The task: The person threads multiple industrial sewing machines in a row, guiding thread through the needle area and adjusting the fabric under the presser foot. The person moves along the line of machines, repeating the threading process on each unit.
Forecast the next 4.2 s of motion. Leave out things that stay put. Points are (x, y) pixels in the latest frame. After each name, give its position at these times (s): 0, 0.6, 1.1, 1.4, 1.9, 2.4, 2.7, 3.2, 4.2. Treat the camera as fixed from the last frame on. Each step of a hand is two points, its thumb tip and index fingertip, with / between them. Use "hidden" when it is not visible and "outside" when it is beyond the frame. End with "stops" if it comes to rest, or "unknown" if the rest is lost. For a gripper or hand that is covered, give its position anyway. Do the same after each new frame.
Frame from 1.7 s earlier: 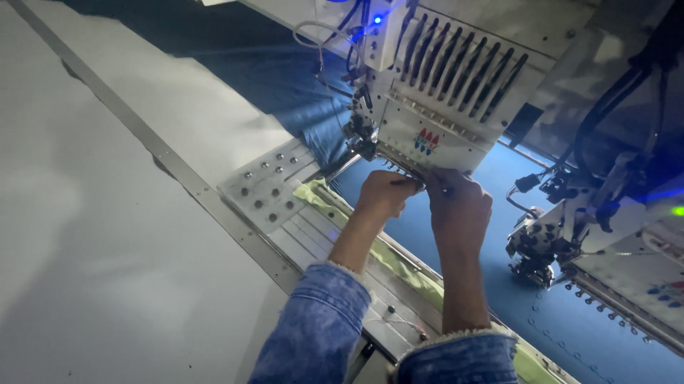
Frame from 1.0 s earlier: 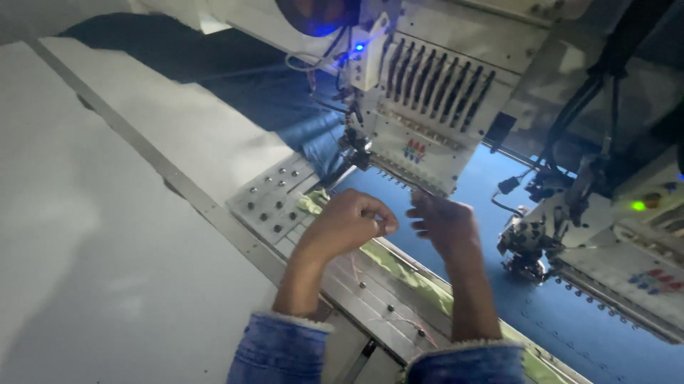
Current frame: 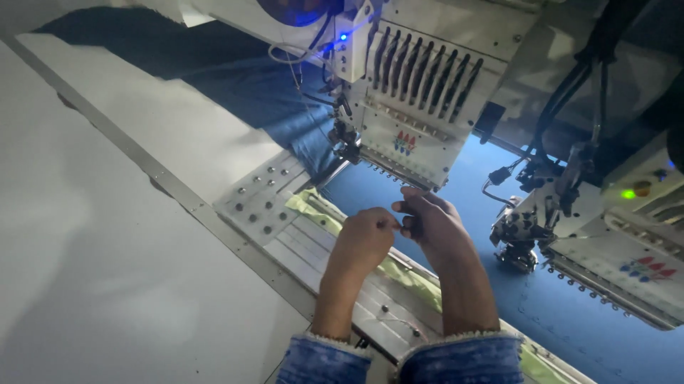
thin white thread: (399, 226) (397, 215) (397, 208) (397, 203) (396, 196) (397, 195) (399, 198) (398, 198) (383, 211)
left hand: (390, 226)/(394, 227) (401, 209)/(405, 212) (396, 208)/(402, 215) (392, 218)/(394, 221) (394, 196)/(393, 193) (385, 183)/(398, 218) (386, 193)/(391, 205) (388, 188)/(393, 211) (373, 196)/(375, 203)
right hand: (405, 194)/(401, 190) (403, 242)/(386, 239) (370, 237)/(378, 195) (382, 237)/(371, 236) (411, 197)/(400, 195) (416, 194)/(404, 195) (416, 197)/(405, 196) (417, 198)/(406, 195) (393, 214)/(387, 210)

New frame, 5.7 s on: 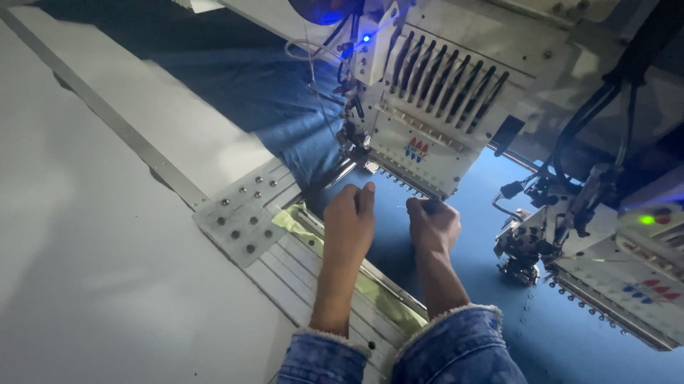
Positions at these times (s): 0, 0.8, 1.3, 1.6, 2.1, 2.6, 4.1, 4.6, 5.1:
left hand: (369, 186)/(368, 205) (366, 186)/(368, 205) (365, 184)/(367, 205) (363, 184)/(365, 204) (362, 183)/(363, 203) (359, 183)/(362, 204) (356, 180)/(361, 201) (352, 179)/(357, 198) (380, 193)/(374, 194)

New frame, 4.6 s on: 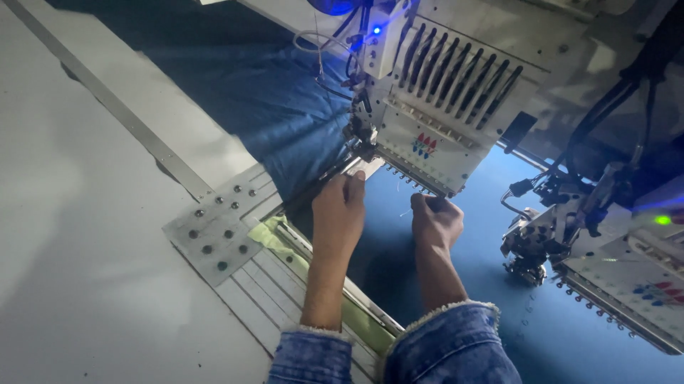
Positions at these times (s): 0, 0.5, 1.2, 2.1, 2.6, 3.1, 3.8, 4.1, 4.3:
thin white thread: (406, 212) (409, 208) (431, 197) (429, 199) (395, 204) (354, 214) (374, 213) (384, 212) (383, 214)
left hand: (360, 173)/(364, 192) (387, 188)/(381, 190) (417, 163)/(417, 163) (400, 187)/(396, 189) (350, 173)/(352, 177) (331, 200)/(328, 207) (325, 184)/(329, 190) (356, 235)/(357, 247) (343, 239)/(352, 250)
right hand: (417, 199)/(418, 200) (416, 202)/(417, 201) (434, 202)/(434, 203) (432, 208)/(434, 208) (407, 201)/(399, 202) (375, 176)/(372, 175) (354, 225)/(347, 222) (395, 195)/(387, 187) (382, 183)/(371, 184)

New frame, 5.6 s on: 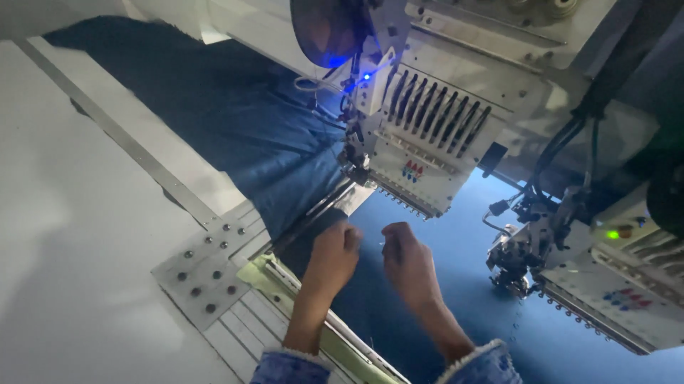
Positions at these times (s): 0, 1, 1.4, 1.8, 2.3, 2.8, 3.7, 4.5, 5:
thin white thread: (382, 244) (380, 260) (440, 269) (514, 311) (582, 382) hidden hidden hidden hidden
left hand: (353, 230)/(358, 238) (381, 237)/(393, 240) (456, 307)/(432, 257) (554, 319)/(507, 260) outside unknown
right hand: (389, 243)/(383, 232) (412, 211)/(410, 208) (489, 327)/(482, 297) outside/(543, 358) outside unknown

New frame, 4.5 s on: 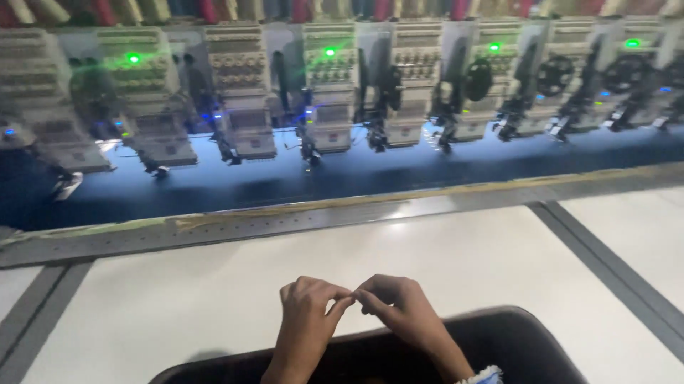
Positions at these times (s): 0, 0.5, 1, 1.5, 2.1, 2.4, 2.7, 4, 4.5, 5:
left hand: (355, 302)/(353, 300) (390, 345)/(387, 340) outside/(590, 368) outside outside outside outside (628, 165)/(625, 165) (597, 129)/(595, 127) (604, 127)/(604, 128)
right hand: (355, 292)/(355, 305) (467, 341)/(457, 324) outside outside outside outside outside (666, 160)/(655, 158) (638, 106)/(641, 102) (626, 111)/(633, 108)

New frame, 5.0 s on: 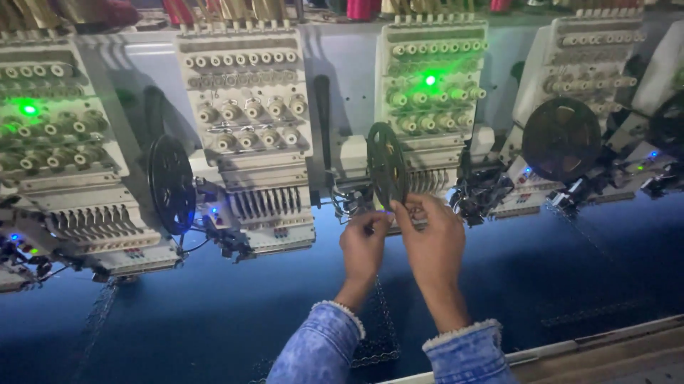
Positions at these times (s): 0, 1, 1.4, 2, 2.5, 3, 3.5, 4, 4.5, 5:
left hand: (384, 217)/(390, 217) (225, 230)/(226, 228) (262, 205)/(262, 198) (248, 212)/(254, 207) (87, 269)/(103, 258) (137, 246)/(149, 243) (120, 265)/(136, 261) (130, 292)/(135, 286) (183, 344)/(167, 307) outside
right hand: (391, 204)/(405, 198) (244, 213)/(250, 204) (234, 186)/(253, 182) (224, 189)/(244, 186) (130, 238)/(136, 232) (37, 220)/(68, 206) (97, 239)/(108, 231) (159, 305)/(163, 293) (240, 349)/(247, 299) outside

